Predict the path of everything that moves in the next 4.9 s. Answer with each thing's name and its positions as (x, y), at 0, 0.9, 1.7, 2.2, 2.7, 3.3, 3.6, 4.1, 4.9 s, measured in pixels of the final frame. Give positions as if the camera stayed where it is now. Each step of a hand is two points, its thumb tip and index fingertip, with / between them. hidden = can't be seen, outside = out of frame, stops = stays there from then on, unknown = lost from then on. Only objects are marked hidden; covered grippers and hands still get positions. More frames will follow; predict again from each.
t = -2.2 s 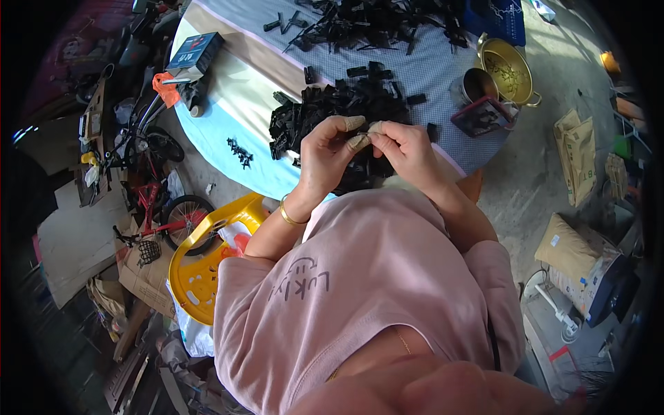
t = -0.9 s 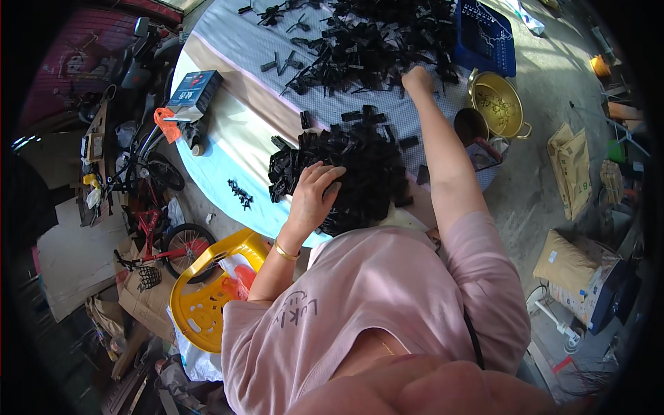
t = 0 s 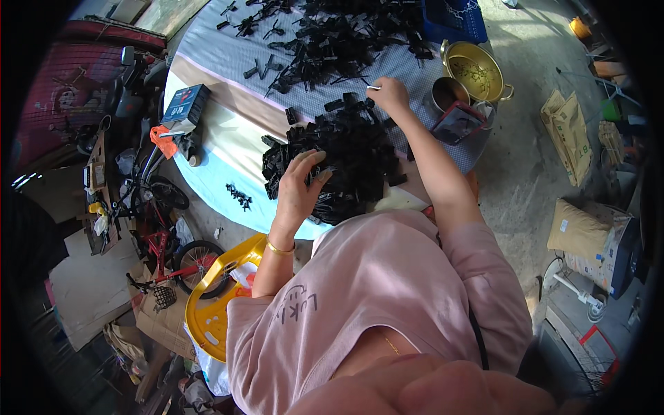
small trimming knife: (375, 88) (354, 191) (349, 174) (351, 173) (374, 154) (355, 158) (345, 171) stops
left hand: (330, 175)/(322, 153) (339, 187)/(340, 169) (344, 182)/(335, 163) (345, 181)/(337, 163) (340, 186)/(324, 157) (340, 180)/(338, 174) (339, 179)/(334, 159) (342, 177)/(335, 162) (322, 167)/(315, 151)
right hand: (370, 95)/(380, 93) (350, 200)/(349, 192) (350, 175)/(345, 176) (349, 174)/(347, 178) (362, 164)/(362, 154) (354, 169)/(350, 160) (351, 170)/(349, 168) (348, 173)/(347, 176) (362, 85)/(363, 83)

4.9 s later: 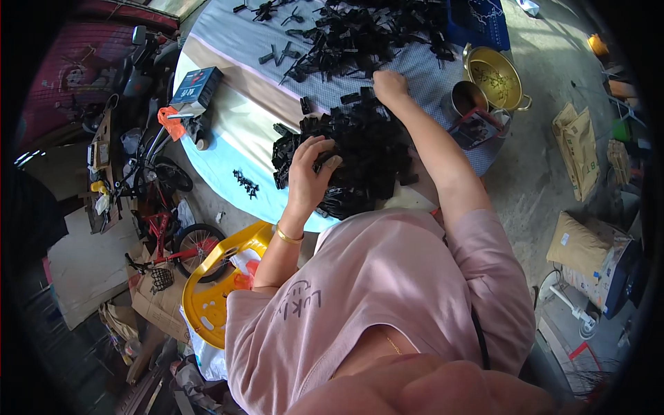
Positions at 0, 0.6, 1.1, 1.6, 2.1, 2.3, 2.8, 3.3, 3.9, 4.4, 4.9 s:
small trimming knife: (363, 163) (362, 164) (362, 158) (367, 170) (365, 179) (370, 174) (368, 165) (365, 172) (375, 164) (373, 153) (363, 130)
black plastic clip: hidden (347, 142) (353, 152) (351, 167) hidden hidden hidden hidden hidden hidden hidden
black plastic clip: hidden hidden hidden hidden (341, 156) (356, 167) (351, 162) (350, 171) hidden hidden hidden
black plastic clip: hidden hidden hidden hidden hidden hidden hidden hidden (299, 76) (308, 83) (330, 112)
left hand: (336, 161)/(330, 143) (345, 155)/(354, 122) (363, 165)/(351, 142) (355, 169)/(352, 159) (331, 154)/(342, 143) (348, 168)/(354, 148) (362, 172)/(356, 151) (355, 172)/(350, 160) (298, 83)/(296, 64) (318, 87)/(311, 79) (340, 114)/(338, 113)
right hand: (381, 80)/(381, 78) (358, 167)/(358, 159) (367, 158)/(363, 160) (362, 163)/(358, 170) (364, 182)/(368, 173) (363, 180)/(371, 171) (369, 165)/(364, 167) (361, 166)/(357, 171) (374, 168)/(370, 163) (373, 157)/(369, 152) (358, 138)/(361, 125)

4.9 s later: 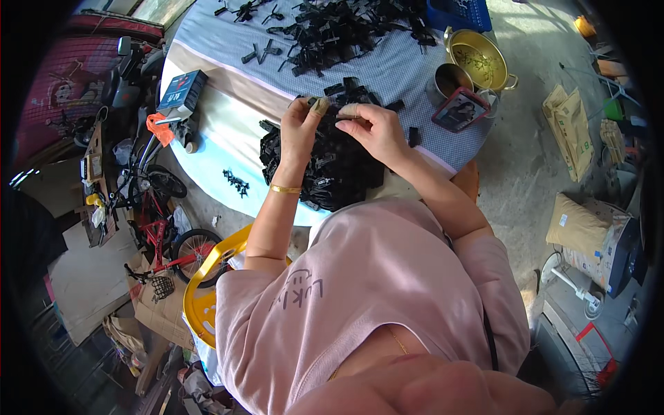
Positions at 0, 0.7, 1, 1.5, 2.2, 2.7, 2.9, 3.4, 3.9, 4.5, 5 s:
small trimming knife: (347, 117) (357, 142) (354, 142) (356, 150) (366, 166) (362, 163) (361, 166) (358, 175) (352, 169) (378, 114) (389, 111)
black plastic clip: (313, 103) (341, 143) (342, 137) (342, 151) hidden hidden hidden hidden hidden hidden hidden
black plastic clip: hidden hidden hidden hidden (354, 162) (349, 161) (347, 163) (344, 173) (335, 171) hidden hidden
left hand: (322, 105)/(321, 103) (357, 161)/(338, 119) (344, 147)/(335, 128) (345, 156)/(341, 144) (352, 170)/(357, 147) (359, 172)/(351, 149) (358, 174)/(349, 153) (354, 181)/(347, 165) (336, 175)/(335, 161) (272, 153)/(271, 137) (296, 143)/(289, 125)
right hand: (341, 126)/(344, 113) (348, 148)/(359, 141) (361, 141)/(354, 141) (355, 150)/(351, 156) (359, 174)/(363, 160) (366, 164)/(356, 164) (364, 167)/(359, 171) (358, 173)/(356, 182) (354, 168)/(351, 170) (384, 116)/(380, 111) (394, 112)/(390, 109)

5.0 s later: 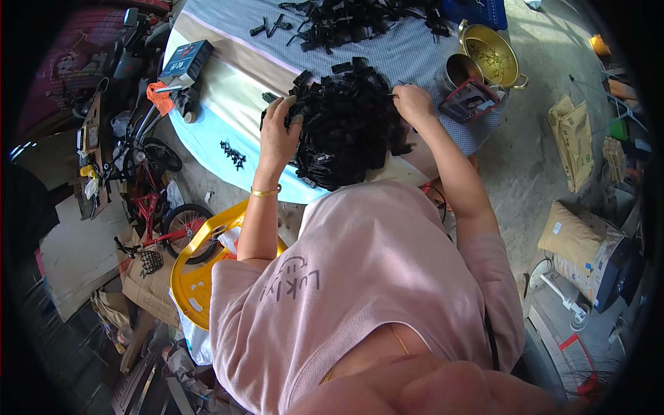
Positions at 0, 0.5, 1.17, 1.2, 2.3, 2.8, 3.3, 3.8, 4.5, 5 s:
small trimming knife: (395, 95) (408, 86) (405, 85) (400, 84) (357, 131) (354, 129) (361, 136) (366, 129) (368, 126) (357, 132)
left hand: (298, 117)/(293, 98) (305, 119)/(301, 102) (332, 132)/(324, 104) (339, 135)/(330, 104) (359, 150)/(349, 111) (348, 139)/(344, 118) (353, 141)/(350, 131) (361, 156)/(352, 113) (353, 153)/(350, 144) (350, 137)/(347, 117)
right hand: (400, 96)/(397, 94) (405, 87)/(410, 80) (394, 90)/(402, 87) (389, 89)/(396, 85) (349, 135)/(353, 128) (360, 132)/(352, 135) (358, 136)/(352, 142) (358, 139)/(360, 129) (360, 139)/(353, 130) (360, 130)/(358, 133)

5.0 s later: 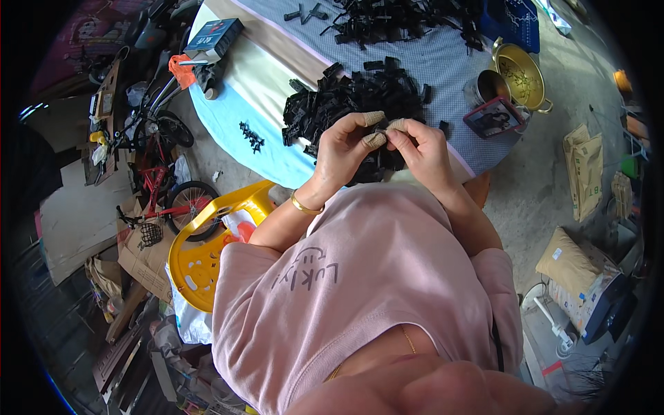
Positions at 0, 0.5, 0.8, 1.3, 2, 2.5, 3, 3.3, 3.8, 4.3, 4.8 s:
small trimming knife: (388, 132) (378, 110) (383, 94) (389, 71) (378, 131) (393, 132) (376, 123) (381, 130) (394, 126) (399, 136) (383, 128)
black plastic clip: (378, 127) (358, 111) hidden hidden hidden hidden hidden hidden hidden hidden hidden
black plastic clip: hidden hidden hidden hidden (373, 106) (349, 111) (366, 119) (363, 129) hidden hidden hidden
black plastic clip: hidden hidden hidden hidden hidden hidden hidden hidden hidden (384, 142) (368, 124)
left hand: (380, 136)/(379, 116) (359, 123)/(360, 106) (329, 118)/(328, 108) (315, 110)/(313, 100) (371, 125)/(370, 86) (354, 124)/(345, 96) (375, 134)/(370, 108) (372, 135)/(368, 112) (380, 153)/(379, 106) (378, 150)/(379, 144) (373, 136)/(371, 114)
right hand: (391, 131)/(388, 133) (373, 110)/(371, 111) (397, 49)/(397, 36) (386, 75)/(391, 74) (369, 133)/(371, 125) (396, 140)/(392, 124) (382, 126)/(376, 127) (380, 127)/(372, 127) (389, 136)/(392, 125) (390, 145)/(387, 134) (387, 127)/(383, 129)

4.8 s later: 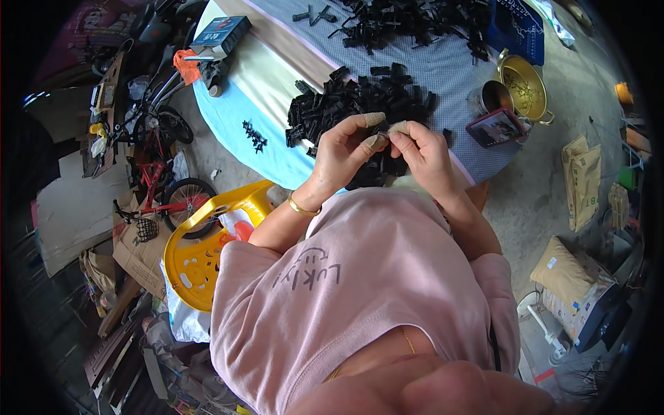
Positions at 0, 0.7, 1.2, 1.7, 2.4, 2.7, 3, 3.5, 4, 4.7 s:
small trimming knife: (390, 134) (383, 134) (387, 135) (386, 143) (418, 122) (417, 130) (403, 129) (404, 140) (415, 150) (400, 138)
left hand: (380, 142)/(379, 120) (372, 134)/(372, 116) (330, 65)/(330, 53) (333, 42)/(338, 33) (398, 136)/(394, 115) (403, 145)/(400, 122) (396, 135)/(393, 115) (393, 139)/(391, 128) (384, 125)/(395, 107) (396, 145)/(394, 121)
right hand: (394, 134)/(390, 134) (384, 126)/(378, 133) (390, 138)/(383, 135) (389, 148)/(384, 142) (402, 130)/(411, 122) (416, 128)/(414, 125) (410, 129)/(403, 130) (403, 137)/(396, 142) (409, 154)/(418, 146) (405, 141)/(398, 143)

